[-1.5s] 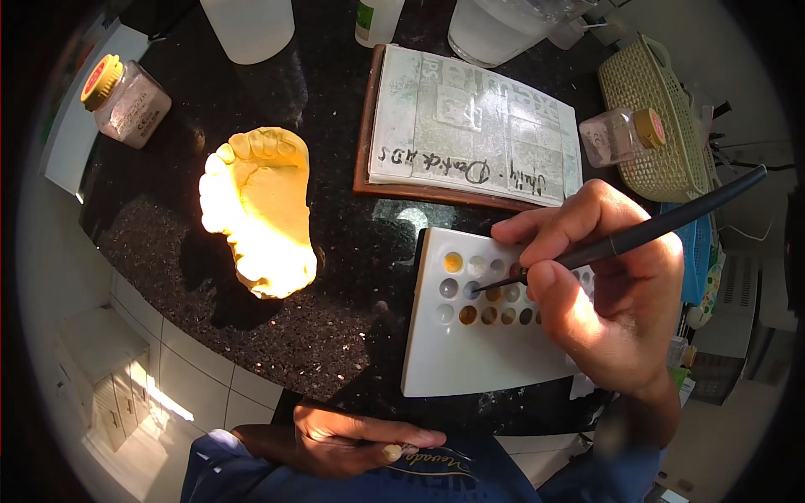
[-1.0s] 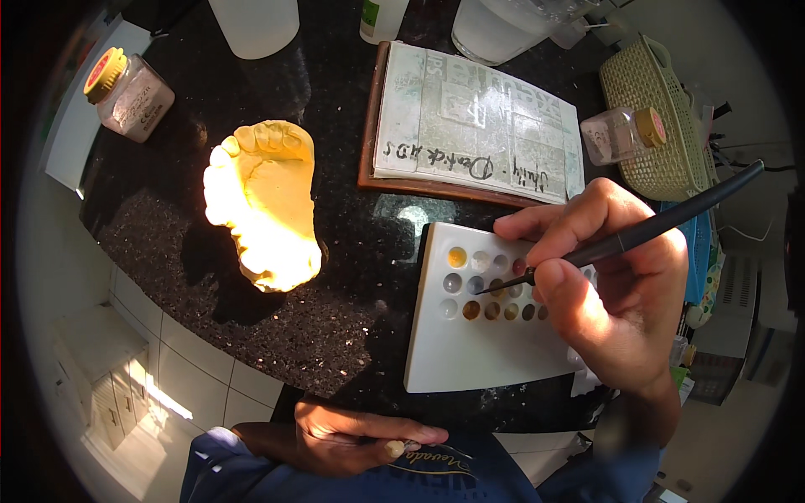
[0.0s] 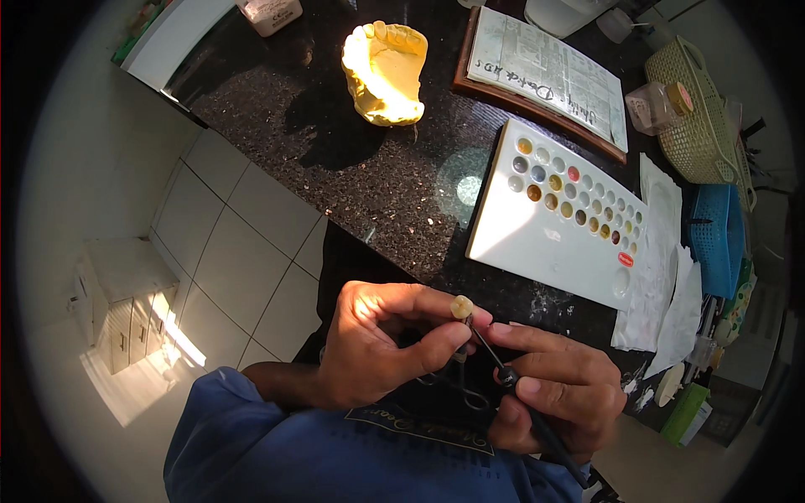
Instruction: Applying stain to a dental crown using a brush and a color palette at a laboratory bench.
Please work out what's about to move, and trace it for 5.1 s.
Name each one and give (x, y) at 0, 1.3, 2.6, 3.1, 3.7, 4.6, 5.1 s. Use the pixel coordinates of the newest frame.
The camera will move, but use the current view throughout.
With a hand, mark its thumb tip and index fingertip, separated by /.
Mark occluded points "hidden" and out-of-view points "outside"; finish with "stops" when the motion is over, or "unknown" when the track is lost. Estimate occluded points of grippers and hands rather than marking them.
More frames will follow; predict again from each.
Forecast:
black fine-tipped brush: (533, 412) (530, 409) (532, 408) (529, 408) (531, 403) (687, 319) (655, 133)
dental crown clamped on metal forceps: (462, 308) (464, 313) (461, 314) (458, 315) (458, 317) (447, 320) (433, 357)
left hand: (461, 336)/(476, 314) (463, 333)/(470, 327) (463, 335)/(468, 326) (460, 335)/(467, 328) (462, 332)/(469, 326) (452, 340)/(469, 328) (441, 360)/(469, 348)
right hand: (474, 404)/(522, 379) (500, 392)/(527, 376) (495, 393)/(527, 377) (492, 397)/(525, 379) (495, 395)/(530, 373) (666, 313)/(669, 280) (592, 143)/(592, 154)

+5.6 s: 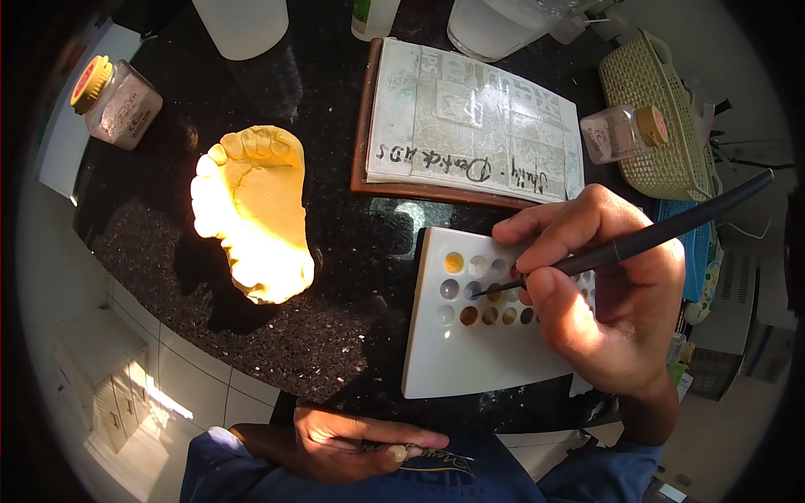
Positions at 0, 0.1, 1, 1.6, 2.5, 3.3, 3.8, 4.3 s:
black fine-tipped brush: (625, 246) (623, 246) (487, 490) (481, 488) stops
dental crown clamped on metal forceps: (396, 454) (395, 453) (408, 408) (414, 407) (413, 410) stops
left hand: (397, 455)/(430, 439) (396, 456)/(429, 440) (420, 430)/(420, 420) (421, 434)/(423, 417) (423, 436)/(422, 421) (425, 438)/(418, 428) stops
right hand: (538, 280)/(536, 271) (534, 283)/(533, 269) (459, 486)/(474, 484) (450, 475)/(473, 477) (445, 476)/(470, 475) stops

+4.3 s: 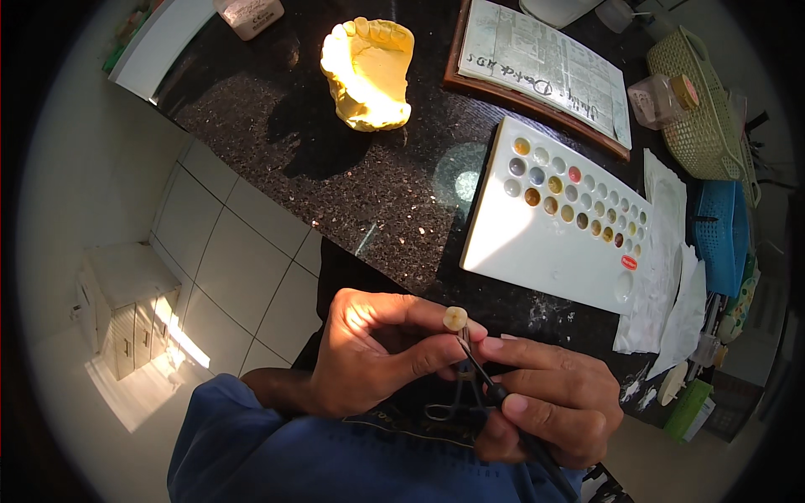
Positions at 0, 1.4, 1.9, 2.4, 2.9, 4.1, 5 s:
black fine-tipped brush: (516, 417) (546, 425) (547, 422) (546, 421) (641, 387) (672, 149) (666, 157)
dental crown clamped on metal forceps: (455, 319) (459, 341) (460, 338) (460, 339) (441, 329) (478, 358) (471, 379)
left hand: (466, 346)/(460, 343) (451, 339)/(451, 325) (452, 336)/(452, 324) (450, 346)/(455, 317) (453, 340)/(453, 326) (480, 368)/(495, 365) (472, 380)/(492, 369)
right hand: (479, 408)/(514, 393) (505, 410)/(533, 401) (507, 409)/(533, 399) (510, 407)/(534, 397) (619, 427)/(646, 344) (605, 143)/(600, 151) (594, 173)/(590, 174)

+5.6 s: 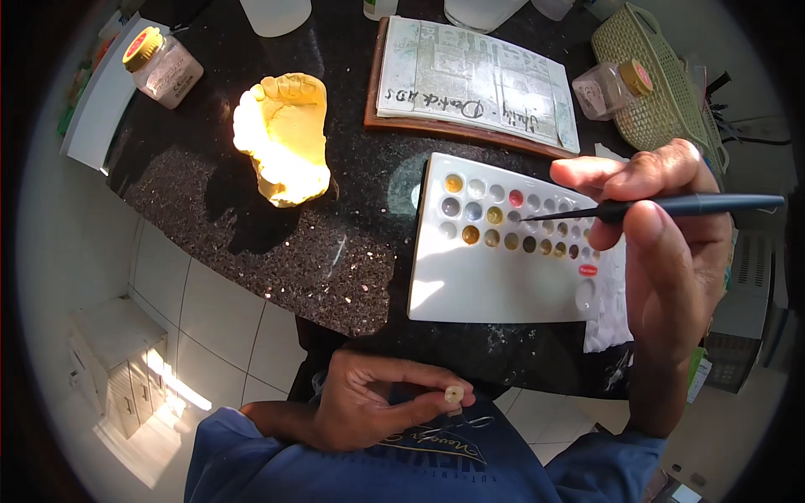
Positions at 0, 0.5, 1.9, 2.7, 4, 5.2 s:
black fine-tipped brush: (654, 206) (554, 441) (556, 498) (553, 496) (554, 499) (615, 166)
dental crown clamped on metal forceps: (454, 395) (468, 363) (504, 424) (509, 426) (509, 431) (407, 438)
left hand: (448, 403)/(462, 386) (459, 402)/(460, 381) (529, 441)/(518, 425) (528, 442)/(521, 430) (534, 441)/(525, 434) (415, 443)/(430, 432)
right hand: (647, 206)/(615, 185) (518, 439)/(562, 432) (523, 488)/(570, 487) (523, 486)/(568, 487) (527, 492)/(571, 495) (544, 195)/(541, 189)

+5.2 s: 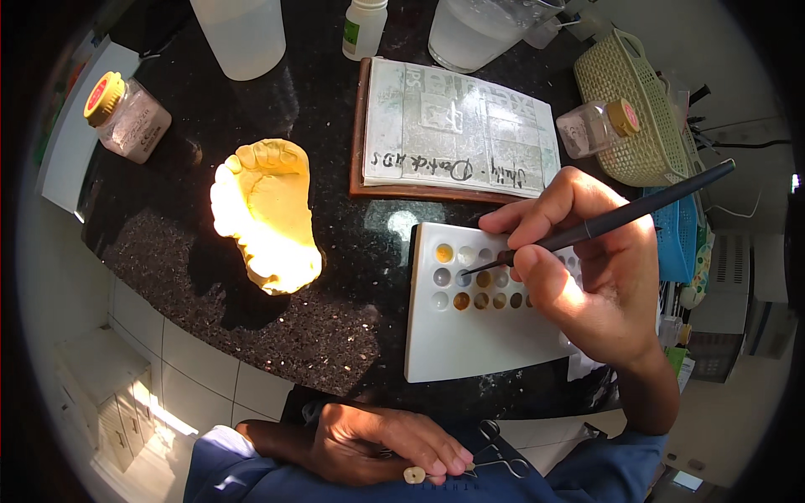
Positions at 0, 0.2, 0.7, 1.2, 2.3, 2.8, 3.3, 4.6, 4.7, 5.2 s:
black fine-tipped brush: (601, 225) (601, 230) (650, 293) outside outside outside stops
dental crown clamped on metal forceps: (414, 475) (415, 475) (423, 473) (504, 491) (537, 471) (541, 470) (543, 470) (546, 463) stops
left hand: (421, 479)/(434, 469) (428, 483)/(448, 473) (432, 475)/(443, 465) (525, 489)/(524, 496) (549, 471)/(548, 476) stops
right hand: (531, 256)/(528, 248) (528, 268)/(527, 257) (643, 307)/(625, 269) outside outside stops

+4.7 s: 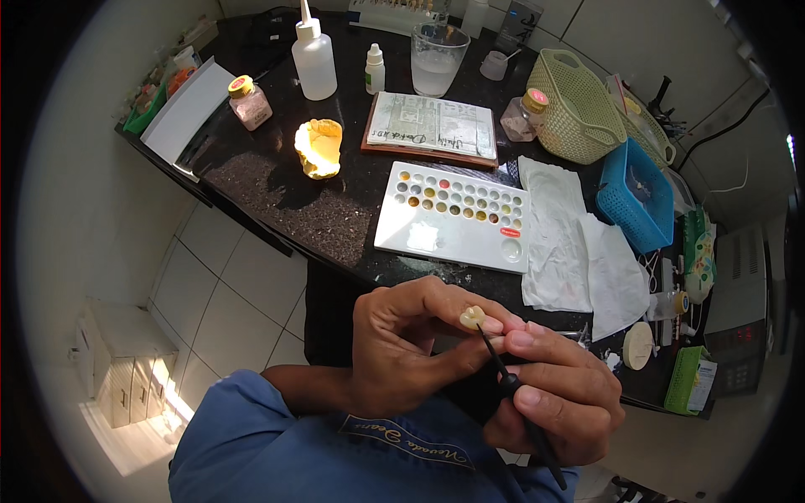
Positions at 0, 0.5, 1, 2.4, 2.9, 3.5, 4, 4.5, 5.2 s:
black fine-tipped brush: (522, 409) (522, 406) (522, 401) (525, 393) (519, 396) (518, 392) (520, 390) (570, 415) (565, 404)
dental crown clamped on metal forceps: (472, 317) (470, 316) (470, 313) (458, 315) (459, 314) (450, 311) (449, 312) (461, 311) (443, 312)
left hand: (491, 345)/(477, 327) (489, 344)/(476, 326) (488, 341)/(484, 323) (486, 337)/(481, 318) (491, 335)/(477, 310) (483, 329)/(477, 312) (494, 333)/(479, 309) (494, 324)/(480, 311) (456, 338)/(451, 322)
right hand: (491, 407)/(525, 384) (488, 407)/(525, 383) (485, 400)/(523, 379) (486, 405)/(528, 378) (480, 405)/(520, 383) (474, 403)/(520, 380) (481, 399)/(527, 377) (544, 436)/(591, 407) (517, 382)/(534, 368)

